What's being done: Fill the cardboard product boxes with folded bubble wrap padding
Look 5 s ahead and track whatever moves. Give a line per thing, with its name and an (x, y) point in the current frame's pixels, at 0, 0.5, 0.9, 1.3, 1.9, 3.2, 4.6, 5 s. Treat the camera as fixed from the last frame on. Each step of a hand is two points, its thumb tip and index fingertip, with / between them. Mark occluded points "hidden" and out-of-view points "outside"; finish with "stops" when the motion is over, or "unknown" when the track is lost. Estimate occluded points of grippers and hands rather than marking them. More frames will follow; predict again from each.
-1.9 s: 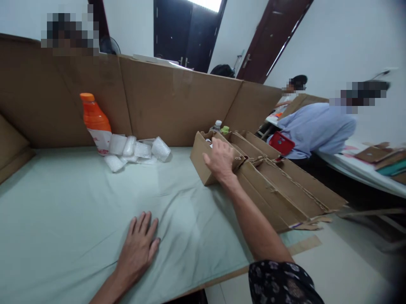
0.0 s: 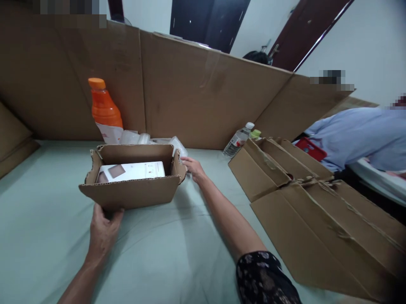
larger bubble wrap sheet: (179, 149) (203, 202) (188, 292) (186, 303) (183, 301) (152, 269) (147, 266) (146, 298)
left hand: (123, 206)/(111, 199) (113, 210)/(89, 198) outside/(145, 285) outside outside (135, 286)/(146, 262) (112, 272)/(102, 247) (113, 264)/(125, 237)
right hand: (181, 161)/(180, 160) (217, 216)/(216, 213) outside/(208, 297) outside outside/(193, 303) (182, 279)/(172, 269) (176, 256)/(176, 235) outside/(171, 271)

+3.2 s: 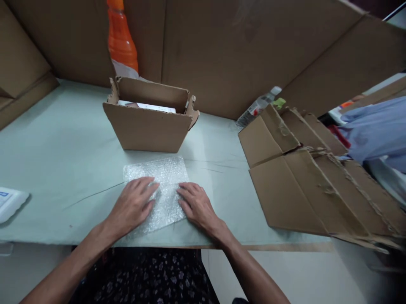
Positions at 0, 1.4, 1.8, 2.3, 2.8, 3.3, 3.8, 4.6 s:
larger bubble wrap sheet: (160, 193) (155, 191) (153, 206) (153, 207) (153, 201) (153, 203) (152, 210) (181, 159)
left hand: (147, 196)/(156, 185) (130, 186)/(123, 171) (132, 180)/(141, 167) (135, 240)/(154, 220) (139, 219)/(139, 203) (139, 225)/(146, 206) (143, 206)/(144, 186) (134, 120)/(134, 88)
right hand: (182, 202)/(175, 195) (179, 190)/(182, 176) (175, 219)/(174, 194) (168, 228)/(163, 217) (180, 233)/(177, 217) (162, 217)/(152, 210) (160, 213)/(159, 205) (189, 160)/(187, 154)

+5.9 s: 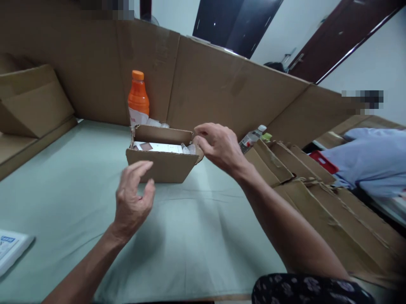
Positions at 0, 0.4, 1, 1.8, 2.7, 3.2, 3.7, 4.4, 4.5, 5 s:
cardboard box with white product carton: (163, 156) (163, 156) (163, 156) (165, 156) (111, 177) (100, 167) (72, 122) (65, 110) (64, 111) (61, 111)
left hand: (155, 177)/(158, 163) (179, 182)/(180, 180) unknown
right hand: (196, 141)/(190, 138) (115, 267)/(117, 240) unknown

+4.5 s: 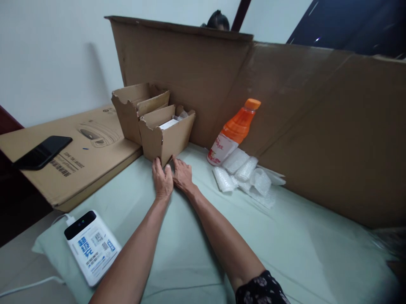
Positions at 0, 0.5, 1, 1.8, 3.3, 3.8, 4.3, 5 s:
cardboard box with white product carton: (167, 135) (166, 135) (164, 139) (174, 143) stops
cardboard box with snack pouches: outside outside outside outside (202, 263) hidden hidden outside
smaller bubble wrap sheet: (260, 181) (260, 181) (260, 181) (260, 181) (260, 181) (261, 186) (314, 277) outside
left hand: (166, 165)/(159, 157) (167, 167)/(160, 158) (164, 173)/(160, 165) (172, 171)/(164, 163) unknown
right hand: (168, 168)/(172, 155) (169, 167)/(171, 155) (168, 220)/(170, 204) outside outside (261, 209)/(253, 199) (351, 286)/(330, 269) outside

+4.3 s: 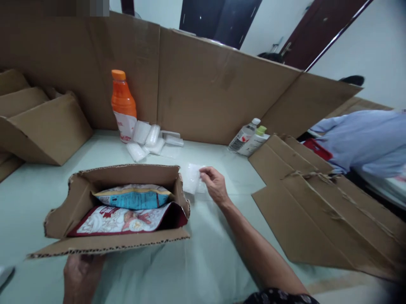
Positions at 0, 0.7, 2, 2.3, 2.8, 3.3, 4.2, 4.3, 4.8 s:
cardboard box with snack pouches: hidden (121, 210) (135, 177) stops
smaller bubble wrap sheet: (192, 178) (205, 186) (175, 239) (191, 274) (183, 253) (185, 243) (190, 246) (192, 246) (188, 251)
right hand: (201, 171)/(197, 169) (172, 245)/(172, 211) (180, 235)/(179, 240) (194, 219)/(192, 218) (190, 249)/(182, 241) (190, 277)/(178, 268) (198, 264)/(192, 259) (201, 264)/(195, 257) (193, 257)/(188, 246)

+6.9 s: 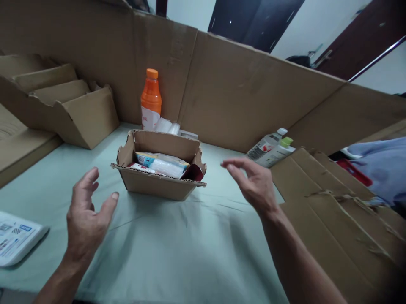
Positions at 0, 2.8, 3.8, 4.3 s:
cardboard box with snack pouches: (160, 167) outside hidden hidden
cardboard box with pale packets: (330, 245) hidden (331, 248) (272, 222)
left hand: (118, 191)/(95, 168) outside (148, 216)/(151, 205) (155, 220)/(153, 201)
right hand: (221, 167)/(216, 165) (58, 174)/(56, 164) (333, 227)/(348, 218) (254, 215)/(242, 207)

